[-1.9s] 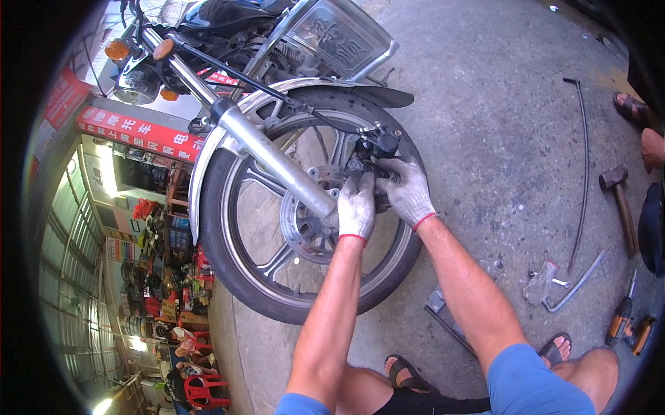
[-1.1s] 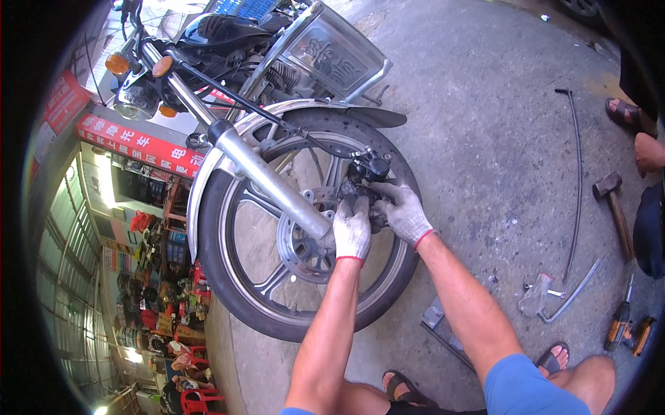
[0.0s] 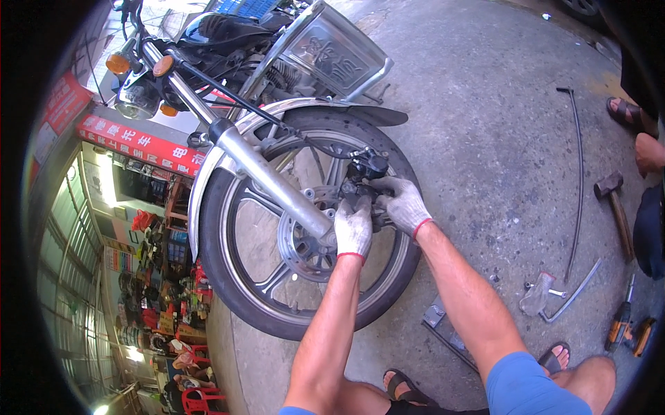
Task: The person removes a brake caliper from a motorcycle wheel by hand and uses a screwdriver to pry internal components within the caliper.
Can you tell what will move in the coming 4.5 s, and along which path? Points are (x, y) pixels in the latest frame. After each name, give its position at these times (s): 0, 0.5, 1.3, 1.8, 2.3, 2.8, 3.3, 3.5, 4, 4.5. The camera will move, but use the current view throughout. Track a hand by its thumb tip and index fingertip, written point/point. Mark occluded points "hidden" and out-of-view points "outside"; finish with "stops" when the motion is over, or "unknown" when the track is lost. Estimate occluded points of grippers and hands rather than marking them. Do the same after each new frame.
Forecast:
right hand: (382, 200)/(373, 185) (384, 199)/(376, 183) (389, 197)/(376, 184) (382, 193)/(374, 185) (377, 202)/(377, 185) (375, 204)/(377, 184) (374, 201)/(380, 181) (376, 202)/(381, 182) (378, 202)/(383, 181) (383, 201)/(386, 180)

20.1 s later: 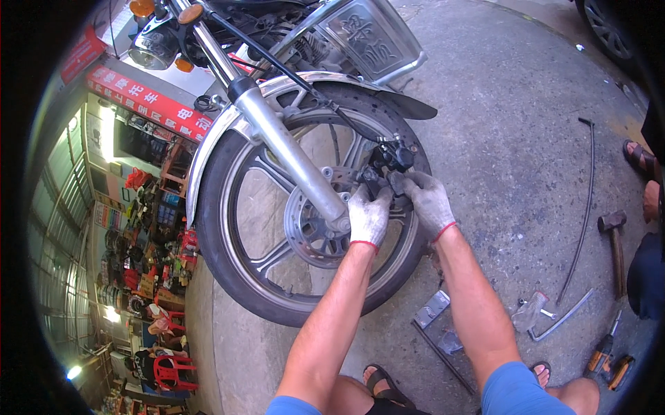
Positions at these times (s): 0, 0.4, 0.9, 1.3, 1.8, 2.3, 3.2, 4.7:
right hand: (401, 181)/(400, 179) (400, 181)/(396, 180) (399, 184)/(396, 177) (396, 193)/(394, 178) (393, 192)/(393, 177) (392, 189)/(392, 177) stops

